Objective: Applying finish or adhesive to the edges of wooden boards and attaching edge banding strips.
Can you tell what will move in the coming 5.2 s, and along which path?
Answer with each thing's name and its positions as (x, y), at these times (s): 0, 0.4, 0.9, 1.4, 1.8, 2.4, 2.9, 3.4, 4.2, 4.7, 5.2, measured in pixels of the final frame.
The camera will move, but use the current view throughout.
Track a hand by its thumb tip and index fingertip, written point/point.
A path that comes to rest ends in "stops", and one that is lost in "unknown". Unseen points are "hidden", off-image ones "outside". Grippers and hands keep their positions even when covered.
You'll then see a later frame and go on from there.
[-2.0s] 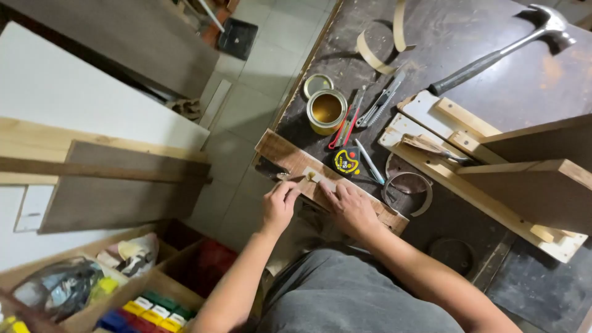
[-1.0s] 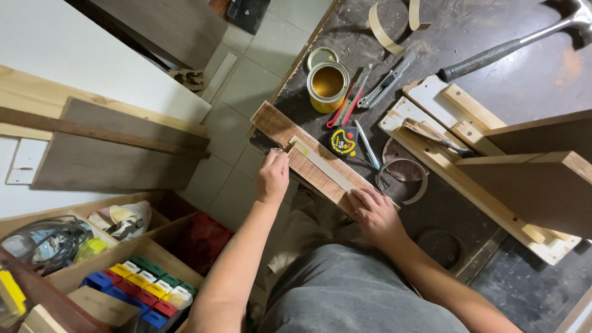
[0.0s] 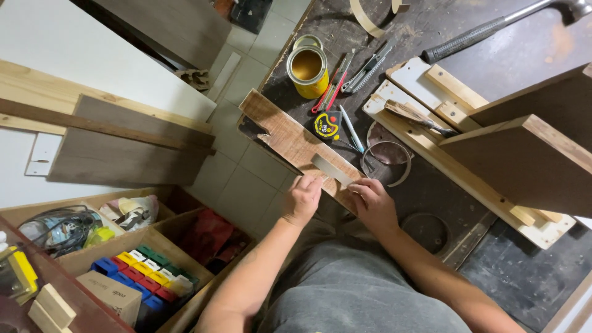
small flat glue spreader stick: (327, 179) (315, 176) (277, 151) (272, 149) (278, 152) (307, 162) (328, 178) (312, 161) (328, 182) (331, 185) (324, 181)
curled edge banding strip: (339, 174) (339, 175) (323, 167) (321, 165) (321, 165) (327, 168) (337, 174) (335, 167) (338, 174) (346, 185) (334, 176)
left hand: (319, 184)/(321, 182) (313, 181)/(313, 183) (276, 159)/(275, 156) (270, 159)/(268, 156) (273, 160)/(274, 158) (301, 171)/(301, 171) (321, 186)/(321, 186) (303, 167)/(305, 167) (328, 186)/(327, 187) (330, 184)/(328, 186) (320, 181)/(321, 181)
right hand: (350, 191)/(348, 186) (353, 195)/(356, 185) (356, 195)/(360, 186) (354, 193)/(360, 185) (356, 194)/(361, 186) (356, 196)/(360, 188) (354, 195)/(359, 188) (350, 192)/(355, 187) (348, 191)/(350, 188) (344, 203)/(361, 180) (341, 155)/(311, 149)

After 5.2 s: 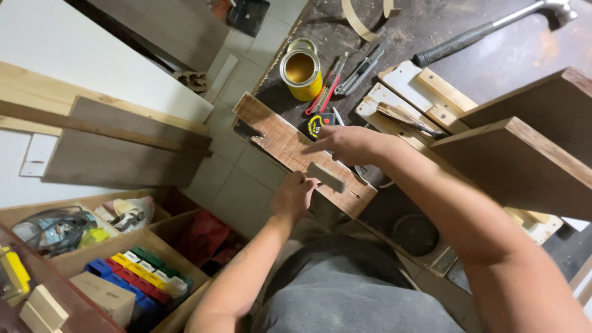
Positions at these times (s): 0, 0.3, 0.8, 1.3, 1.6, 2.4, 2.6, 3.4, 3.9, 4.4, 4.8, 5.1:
small flat glue spreader stick: (317, 183) (319, 184) (310, 182) (310, 182) (307, 182) (316, 181) (306, 172) (305, 175) (311, 180) (317, 183) (306, 176) (274, 157)
curled edge banding strip: (327, 178) (336, 184) (326, 167) (348, 173) (347, 172) (346, 175) (347, 177) (346, 180) (345, 182) (346, 183) (345, 181) (354, 173)
left hand: (313, 183)/(314, 183) (316, 184)/(314, 183) (302, 187)/(305, 188) (304, 183)/(308, 185) (297, 186)/(304, 186) (310, 187)/(314, 183) (300, 180)/(303, 176) (301, 184)/(303, 181) (305, 189)/(304, 189) (311, 190)/(311, 193) (300, 184)/(303, 182) (272, 167)/(270, 163)
right hand: (333, 157)/(304, 152) (329, 158)/(322, 172) (345, 169)/(340, 155) (361, 190)/(365, 176) (359, 189)/(363, 177) (355, 193)/(359, 183) (355, 196)/(359, 184) (349, 194)/(357, 181) (349, 195)/(359, 186) (348, 199)/(360, 189) (349, 198)/(360, 188) (354, 184)/(367, 178)

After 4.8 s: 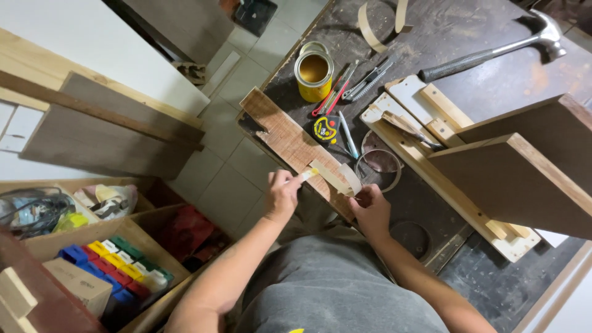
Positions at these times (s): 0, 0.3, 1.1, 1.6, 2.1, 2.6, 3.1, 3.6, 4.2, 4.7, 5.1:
small flat glue spreader stick: (307, 175) (279, 152) (241, 139) (275, 130) (313, 150) (313, 156) (310, 148) (283, 123) (310, 74) (310, 77) (305, 73)
curled edge banding strip: (345, 182) (354, 176) (454, 45) (444, 46) stops
curled edge banding strip: (409, 239) (409, 239) (409, 239) (409, 239) (409, 239) (403, 210) (329, 164) (312, 158) stops
left hand: (301, 182)/(303, 180) (275, 162)/(274, 157) (238, 152)/(235, 142) (268, 134)/(269, 130) (304, 154)/(306, 150) (321, 173)/(316, 163) (312, 158)/(305, 163) (278, 131)/(279, 130) (305, 72)/(307, 72) (306, 81)/(309, 76) (297, 72)/(298, 72)
right hand: (348, 199)/(359, 191) (355, 186)/(368, 181) (459, 44)/(458, 43) (416, 115)/(414, 124) (420, 199)/(421, 195) (408, 209)/(402, 206) (336, 188)/(341, 167) (320, 187)/(309, 166) (326, 189)/(314, 173) (325, 186)/(309, 165) (325, 186)/(309, 167)

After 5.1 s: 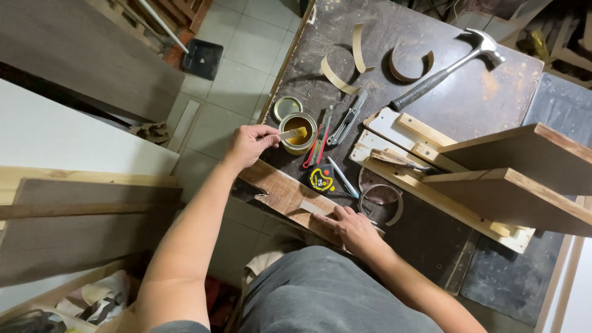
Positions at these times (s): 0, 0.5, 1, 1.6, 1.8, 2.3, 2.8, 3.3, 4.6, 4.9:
small flat glue spreader stick: (290, 134) (285, 125) (287, 117) (277, 89) (271, 89) (260, 76) (288, 171) (301, 213) (302, 212) (316, 223)
curled edge banding strip: (315, 209) (316, 210) (315, 210) (314, 209) (314, 210) (314, 211) (314, 211) (318, 212) (332, 220) (341, 230)
left hand: (282, 136)/(283, 135) (278, 128)/(281, 129) (279, 130)/(281, 121) (262, 110)/(271, 103) (257, 107)/(263, 110) (246, 106)/(247, 103) unknown
right hand: (337, 232)/(316, 217) (335, 237)/(325, 226) (335, 237)/(326, 228) (337, 236)/(327, 227) (335, 236)/(325, 228) (328, 234)/(312, 215) (343, 236)/(314, 216) (334, 234)/(321, 222) (362, 250)/(358, 242) (365, 253)/(362, 243)

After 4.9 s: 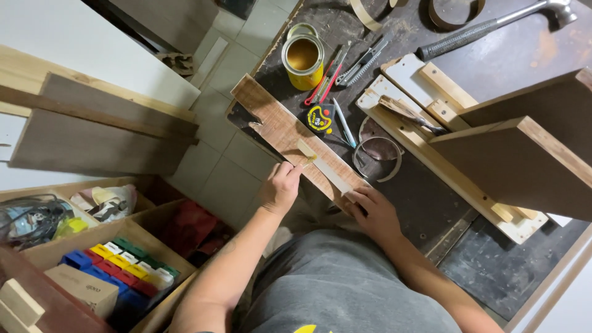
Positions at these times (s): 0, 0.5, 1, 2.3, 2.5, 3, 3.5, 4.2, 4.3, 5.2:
small flat glue spreader stick: (307, 162) (329, 180) (329, 189) (307, 170) (300, 166) (299, 157) (290, 146) (299, 155) (289, 146) (284, 134)
curled edge banding strip: (330, 173) (340, 179) (339, 181) (331, 156) (334, 161) (325, 163) (323, 162) (329, 167) (326, 165) (322, 160)
left hand: (296, 171)/(300, 170) (317, 188)/(320, 188) (317, 188)/(319, 192) (299, 168)/(301, 173) (284, 163)/(290, 166) (282, 159)/(291, 158) (282, 158)/(281, 161) (291, 163)/(290, 166) (282, 156)/(282, 158) (277, 143)/(278, 144)
right hand: (350, 203)/(348, 192) (348, 198)/(351, 190) (362, 159)/(346, 147) (343, 159)/(342, 148) (348, 171)/(346, 158) (337, 177)/(340, 164) (340, 179)/(347, 168) (341, 182)/(349, 173) stops

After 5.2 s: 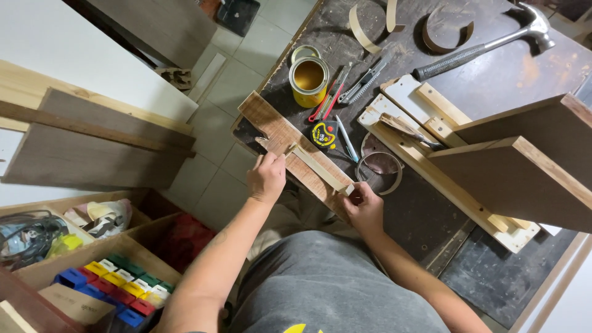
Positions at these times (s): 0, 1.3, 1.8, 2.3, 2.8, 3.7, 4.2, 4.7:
small flat glue spreader stick: (289, 151) (321, 175) (323, 181) (323, 178) (329, 182) (353, 210) (363, 217) (358, 211)
curled edge banding strip: (326, 176) (341, 179) (343, 182) (342, 181) (350, 189) (359, 201) (357, 198) (354, 195)
left hand: (282, 160)/(283, 161) (309, 184)/(312, 183) (310, 187)/(313, 188) (315, 188)/(317, 189) (318, 194)/(321, 194) (350, 215)/(347, 218) (362, 223)/(361, 218) (353, 216)/(354, 210)
right hand: (341, 195)/(349, 188) (351, 199)/(360, 191) (357, 201)/(367, 191) (355, 204)/(365, 193) (367, 209)/(377, 200) (371, 218)/(376, 211) (376, 216)/(378, 208) (375, 210)/(378, 204)

